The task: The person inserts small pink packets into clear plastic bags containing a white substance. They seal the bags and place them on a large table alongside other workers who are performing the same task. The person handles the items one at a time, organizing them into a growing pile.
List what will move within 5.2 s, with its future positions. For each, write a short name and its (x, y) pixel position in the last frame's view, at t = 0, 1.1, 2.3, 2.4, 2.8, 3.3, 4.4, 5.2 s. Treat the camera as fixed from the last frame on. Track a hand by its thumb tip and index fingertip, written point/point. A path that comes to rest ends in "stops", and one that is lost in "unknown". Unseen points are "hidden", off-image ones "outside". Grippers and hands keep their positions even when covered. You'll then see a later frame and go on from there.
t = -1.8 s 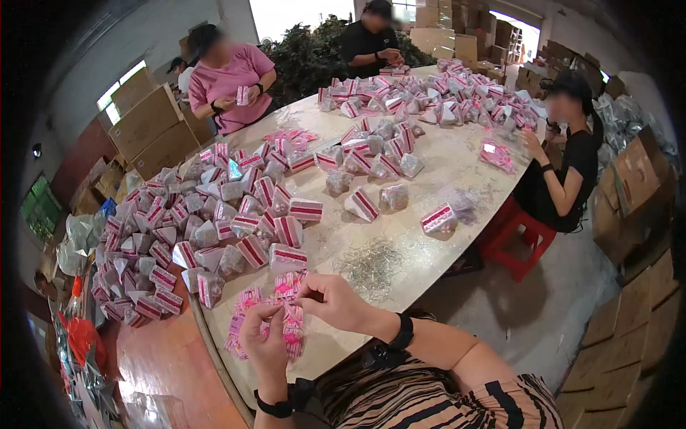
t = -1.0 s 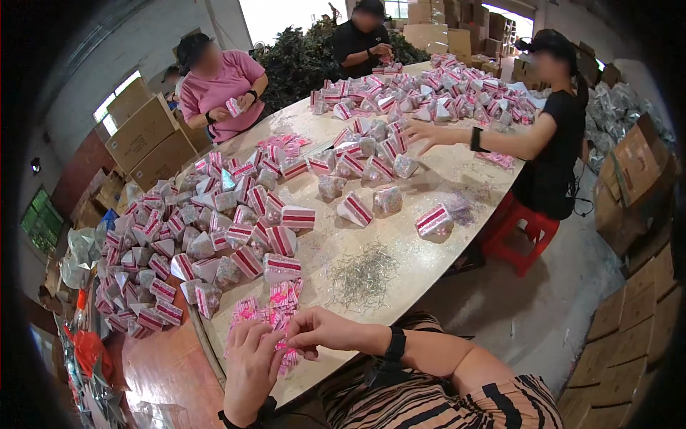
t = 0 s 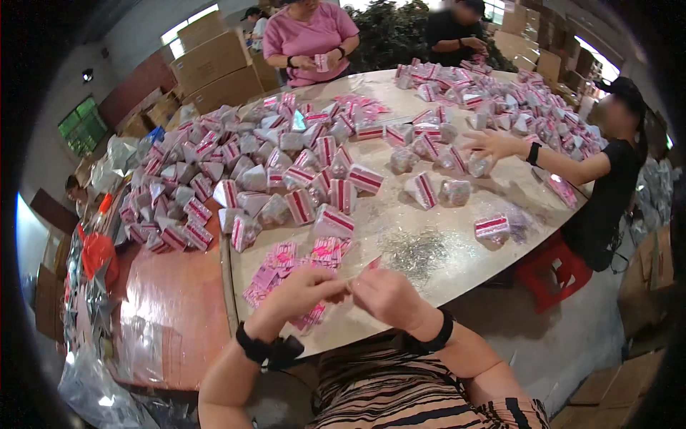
glittery pyramid packet with pink stripes: (333, 224) (330, 209) (331, 213) (332, 214) (334, 215) (336, 218) (374, 278) hidden
left hand: (341, 283)/(339, 289) (316, 221)/(308, 213) (327, 236)/(320, 227) (327, 235)/(320, 228) (327, 237)/(320, 229) (331, 240)/(323, 232) (303, 278)/(300, 264) (299, 297)/(290, 273)
right hand: (359, 295)/(362, 290) (363, 235)/(365, 233) (366, 230)/(368, 223) (366, 230)/(367, 223) (367, 232)/(369, 226) (365, 233)/(365, 225) (393, 248)/(395, 252) (395, 292)/(396, 282)

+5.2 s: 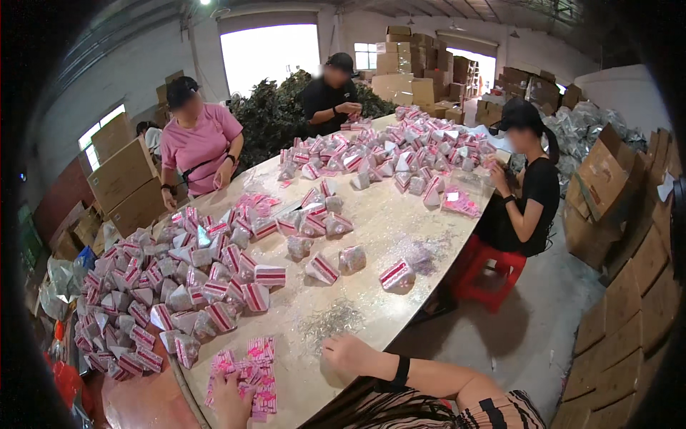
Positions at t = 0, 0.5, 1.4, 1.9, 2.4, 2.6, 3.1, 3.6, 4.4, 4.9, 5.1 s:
small pink paper tag: hidden hidden hidden hidden hidden hidden (254, 394) (267, 384) (282, 394) (315, 388) hidden
left hand: (252, 394)/(236, 376) (255, 394)/(242, 380) (258, 397)/(244, 384) (259, 401)/(246, 392) (275, 407)/(262, 396) (283, 407)/(267, 392) (265, 398)/(253, 383) (260, 393)/(259, 376) (275, 397)/(271, 375) (301, 375)/(302, 373) (308, 378)/(309, 376)
right hand: (333, 364)/(329, 355) (327, 358)/(329, 353) (325, 383)/(312, 360) (336, 404)/(317, 385) (336, 401)/(328, 398) (336, 402)/(326, 397) (330, 394)/(326, 393) (290, 386)/(286, 382) (295, 376)/(288, 375) (320, 367)/(314, 359) (324, 373)/(316, 369)

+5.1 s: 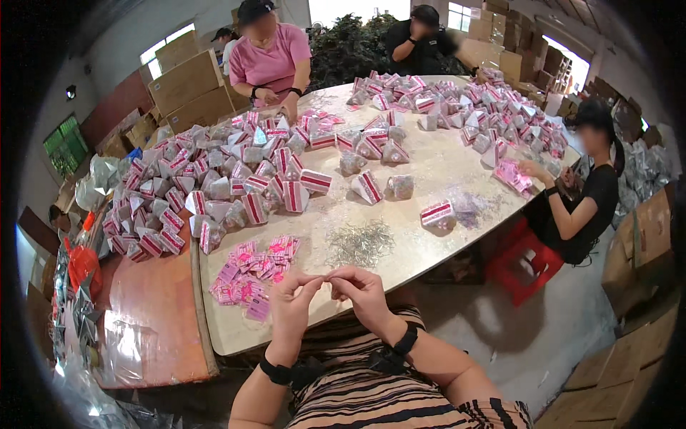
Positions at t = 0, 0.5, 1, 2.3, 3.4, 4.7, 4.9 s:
glittery pyramid packet with pink stripes: (295, 196) (295, 196) (295, 196) (296, 198) (169, 226) stops
left hand: (318, 283)/(320, 281) (317, 300)/(317, 297) (318, 310)/(322, 297) (302, 196)/(291, 187) (163, 234)/(192, 226) (160, 239)/(189, 231) (160, 238)/(189, 231)
right hand: (335, 283)/(329, 277) (330, 297)/(325, 296) (327, 305)/(325, 309) (445, 217)/(449, 219) (183, 217)/(181, 213) (180, 234)/(182, 228) (184, 236)/(185, 230)

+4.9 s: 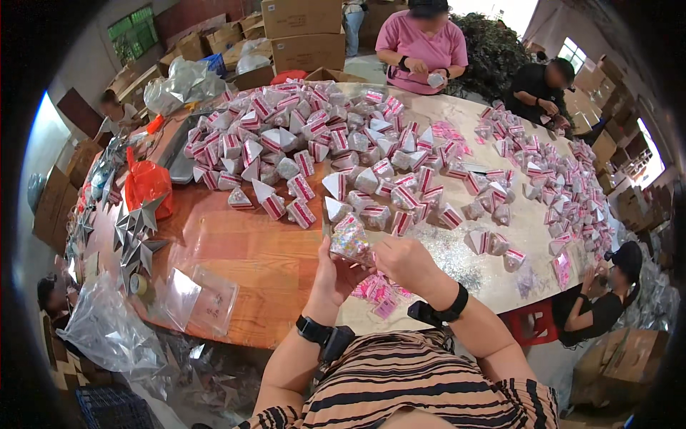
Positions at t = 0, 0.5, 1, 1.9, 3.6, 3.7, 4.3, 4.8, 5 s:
glittery pyramid packet with pink stripes: (352, 241) (373, 237) (466, 223) (516, 202) (388, 296) (401, 297) hidden hidden hidden
left hand: (326, 235)/(361, 240) (346, 231)/(369, 234) (432, 216)/(438, 222) (486, 197)/(477, 200) (347, 266)/(362, 278) (347, 268)/(358, 278) (415, 286)/(409, 281) (435, 289)/(428, 278) (424, 285)/(418, 274)
right hand: (379, 262)/(382, 258) (397, 260)/(401, 254) (471, 244)/(470, 242) (500, 224)/(499, 230) (390, 295)/(394, 299) (398, 293)/(400, 297) (524, 252)/(523, 249) (460, 277)/(459, 276) (445, 274)/(448, 273)

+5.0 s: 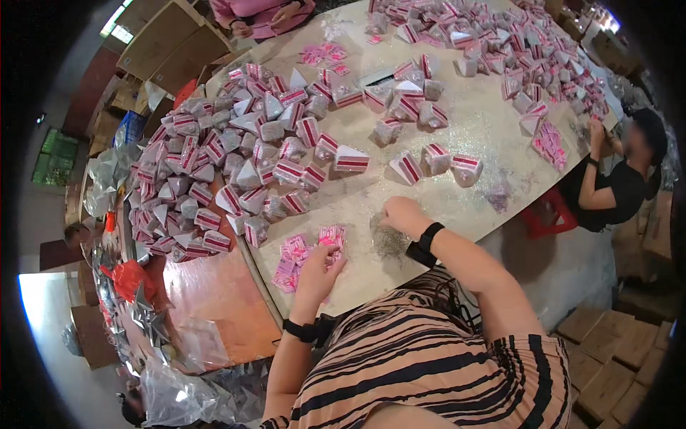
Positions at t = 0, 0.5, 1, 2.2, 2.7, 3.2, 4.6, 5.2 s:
left hand: (343, 261)/(336, 249) (324, 262)/(319, 253) (373, 240)/(371, 230) (363, 237)/(355, 232) (342, 234)/(329, 220) (309, 230)/(311, 213) (290, 243)/(284, 242) (295, 243)/(294, 245)
right hand: (387, 221)/(391, 216) (390, 227)/(393, 222) (399, 217)/(397, 221) (391, 226)/(390, 222) (401, 213)/(404, 210) (342, 236)/(344, 235) (306, 221)/(307, 223) (311, 222)/(311, 224)

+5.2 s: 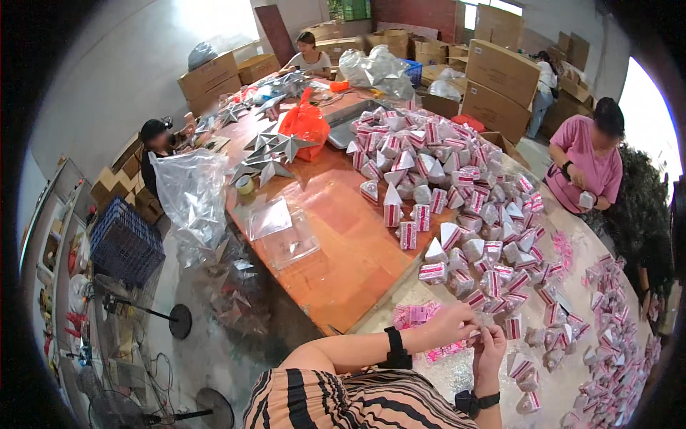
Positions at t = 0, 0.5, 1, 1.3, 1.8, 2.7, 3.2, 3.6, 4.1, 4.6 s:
glittery pyramid packet with pink stripes: (433, 272) (433, 272) (433, 272) (433, 272) (445, 281) (457, 291) (458, 290) (458, 309) (485, 351) hidden
small pink paper tag: (475, 336) (465, 337) (457, 337) (459, 339) hidden hidden hidden hidden hidden hidden
left hand: (473, 327)/(469, 325) (464, 337)/(466, 333) (447, 341)/(446, 342) (444, 299)/(445, 292) (443, 274)/(444, 264) (452, 284)/(450, 272) (455, 293)/(452, 276) (455, 298)/(453, 285) (449, 312)/(452, 302) (438, 325)/(439, 319)
right hand: (484, 328)/(482, 329) (469, 346)/(467, 347) (457, 347)/(456, 339) (459, 347)/(461, 341) (470, 324)/(471, 321) (467, 306)/(470, 306) (464, 311)/(467, 312) (467, 317)/(463, 321) (507, 349)/(503, 352) (514, 393)/(515, 390)

